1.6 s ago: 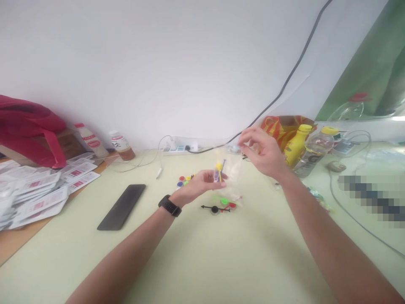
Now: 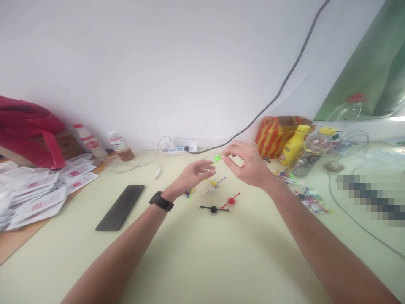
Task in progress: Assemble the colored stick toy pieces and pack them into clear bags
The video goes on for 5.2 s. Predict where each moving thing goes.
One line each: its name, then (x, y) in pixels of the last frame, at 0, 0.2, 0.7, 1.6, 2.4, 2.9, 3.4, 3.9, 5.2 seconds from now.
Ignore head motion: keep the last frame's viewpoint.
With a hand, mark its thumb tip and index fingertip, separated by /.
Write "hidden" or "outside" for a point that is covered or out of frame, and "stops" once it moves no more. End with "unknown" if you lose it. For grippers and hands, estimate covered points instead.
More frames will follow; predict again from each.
clear plastic bag: (214, 175) (213, 173) (214, 170) (214, 164) (217, 163) (220, 164) (221, 168) (221, 169) (223, 173)
assembled green stick toy: (218, 158) (215, 159) (218, 176) (216, 168) (220, 167) (217, 168) (219, 166) (216, 167) (221, 180)
assembled blue stick toy: (218, 184) (216, 186) (218, 183) (221, 178) (227, 176) (225, 175) (227, 184) stops
assembled yellow stick toy: (213, 183) (213, 184) (214, 178) (217, 173) (224, 171) (224, 169) (221, 172) (219, 171) (217, 177)
left hand: (216, 172)/(216, 165) (211, 162)/(213, 160) (211, 161)/(214, 157) (201, 154)/(198, 142) (205, 161)/(205, 149) (210, 172)/(211, 153) (211, 170)/(211, 154) (212, 172)/(210, 155) (222, 188)/(218, 180)
right hand: (225, 157)/(222, 161) (224, 159)/(219, 163) (224, 168)/(222, 170) (226, 160)/(226, 164) (227, 156)/(228, 160) (229, 155)/(229, 158) (227, 164)/(225, 167) (226, 159)/(224, 162) (235, 170)/(236, 177)

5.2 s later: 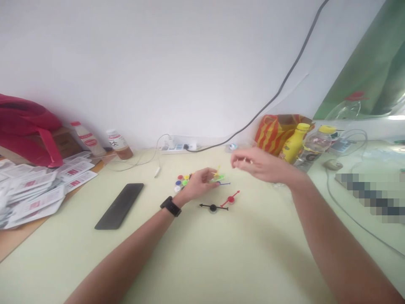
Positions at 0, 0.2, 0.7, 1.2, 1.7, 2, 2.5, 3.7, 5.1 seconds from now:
clear plastic bag: (223, 171) (222, 171) (220, 173) (223, 173) (222, 173) hidden hidden (224, 178) (220, 187)
assembled green stick toy: (221, 178) (221, 179) (222, 180) (223, 181) hidden hidden hidden hidden (222, 198)
assembled red stick toy: (231, 199) (231, 198) (228, 183) (232, 160) (223, 179) hidden hidden hidden (220, 193)
assembled black stick toy: (213, 208) (213, 208) (213, 208) (213, 208) (213, 208) (213, 208) (217, 194) (228, 176) (225, 190)
assembled blue stick toy: (224, 184) (224, 185) (226, 186) (227, 187) (226, 187) hidden hidden (225, 189) (218, 200)
left hand: (222, 186)/(218, 178) (222, 187)/(220, 182) (224, 187)/(221, 183) (225, 189)/(222, 184) (225, 188)/(224, 180) (223, 190)/(222, 185) (223, 191)/(219, 187) (225, 182)/(221, 157) (216, 182)/(215, 160)
right hand: (235, 168)/(236, 174) (236, 201)/(233, 202) (230, 182)/(235, 183) (236, 165)/(236, 168) (230, 164)/(231, 170) (217, 189)/(219, 190) (220, 195)/(219, 195) (227, 171)/(232, 179) (230, 181)/(222, 158)

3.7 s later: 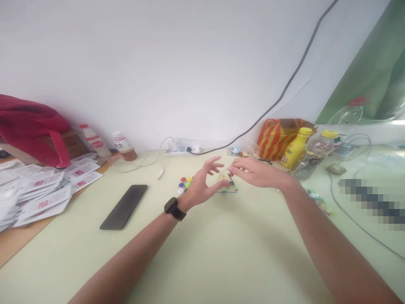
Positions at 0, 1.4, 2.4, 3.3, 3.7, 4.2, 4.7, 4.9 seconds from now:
clear plastic bag: (227, 180) (223, 189) (219, 224) (235, 234) (227, 223) (224, 226) stops
assembled green stick toy: hidden (225, 200) (219, 235) (241, 242) (228, 233) (225, 235) (223, 240) (226, 241)
assembled red stick toy: hidden (222, 194) (221, 223) (224, 221) (226, 221) (223, 225) (220, 229) (223, 228)
assembled black stick toy: (230, 178) (227, 192) (226, 227) (236, 227) (231, 220) hidden hidden hidden
assembled blue stick toy: (228, 191) (220, 202) (218, 241) (241, 253) (227, 239) (222, 242) (221, 246) (224, 247)
left hand: (228, 184)/(223, 160) (219, 184)/(218, 163) (225, 214)/(223, 215) (229, 217)/(225, 226) (224, 207)/(224, 201) (226, 204)/(224, 205) (227, 212)/(223, 207) (228, 213)/(223, 208)
right hand: (230, 173)/(234, 182) (233, 183)/(225, 161) (227, 203)/(231, 212) (234, 196)/(237, 209) (230, 203)/(231, 205) (226, 209)/(228, 210) (227, 203)/(228, 209) (230, 202)/(230, 209)

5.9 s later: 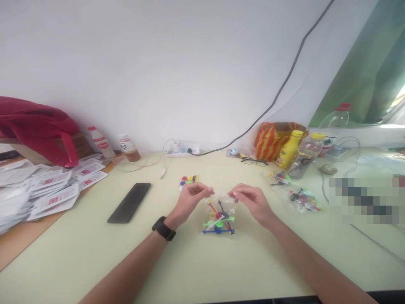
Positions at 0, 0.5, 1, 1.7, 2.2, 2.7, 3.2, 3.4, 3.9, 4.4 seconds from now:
assembled green stick toy: (220, 225) (220, 228) (226, 226) (224, 223) (223, 219) (223, 219) (223, 216) (221, 217) (222, 214) (226, 220)
assembled red stick toy: (218, 215) (220, 218) (224, 217) (223, 214) (222, 210) (221, 210) (222, 208) (220, 208) (220, 205) hidden
assembled black stick toy: (225, 215) (226, 216) (231, 215) (228, 211) (227, 208) (227, 208) (227, 206) (226, 206) (226, 204) hidden
assembled blue stick toy: (218, 231) (218, 234) (224, 233) (224, 229) (221, 224) (222, 225) (222, 221) (220, 223) (219, 219) (224, 225)
left hand: (211, 191)/(211, 194) (218, 195)/(218, 190) (218, 194)/(219, 196) (214, 195)/(216, 193) (213, 193)/(214, 192) (214, 193)/(214, 194) (213, 194)/(214, 191) (213, 194)/(214, 192) (212, 194)/(214, 196) (218, 197)/(220, 200)
right hand: (235, 194)/(230, 197) (228, 195)/(226, 198) (230, 192)/(230, 197) (232, 193)/(229, 190) (233, 194)/(230, 192) (231, 192)/(229, 193) (233, 194)/(229, 191) (231, 195)/(228, 194) (235, 196)/(229, 199) (228, 200)/(226, 205)

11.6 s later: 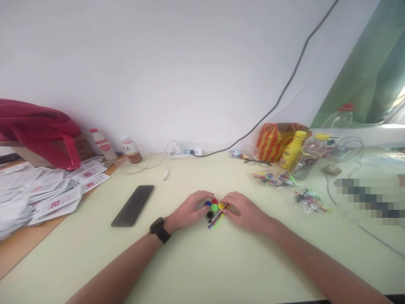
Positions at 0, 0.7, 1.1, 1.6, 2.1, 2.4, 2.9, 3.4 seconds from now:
red disc: (215, 202) (207, 195) (198, 188) (191, 195) hidden hidden hidden hidden
blue disc: (208, 203) (201, 198) (201, 198) (201, 198) (201, 198) (200, 195) (199, 192) (210, 184)
white disc: hidden hidden (198, 206) (198, 206) (198, 206) (212, 198) (217, 191) (217, 191)
green disc: (215, 208) (217, 190) stops
black disc: (210, 215) (209, 203) stops
yellow disc: (221, 206) (221, 184) stops
red stick: (218, 216) (222, 202) (223, 202) (207, 218) (223, 195) (221, 195) (219, 198) (219, 199)
bunch of colored sticks: (216, 220) (218, 208) (227, 191) stops
left hand: (209, 207)/(217, 200) (210, 200)/(212, 197) (202, 189)/(205, 188) (199, 200)/(202, 195) (205, 196)/(202, 196) (211, 208)/(210, 205) (194, 190)/(198, 190) (199, 194)/(207, 189)
right hand: (225, 212)/(219, 208) (233, 199)/(230, 202) (234, 196)/(234, 200) (217, 217)/(221, 219) (231, 196)/(233, 200) (230, 195)/(231, 199) (229, 198)/(229, 201) (231, 200)/(230, 203)

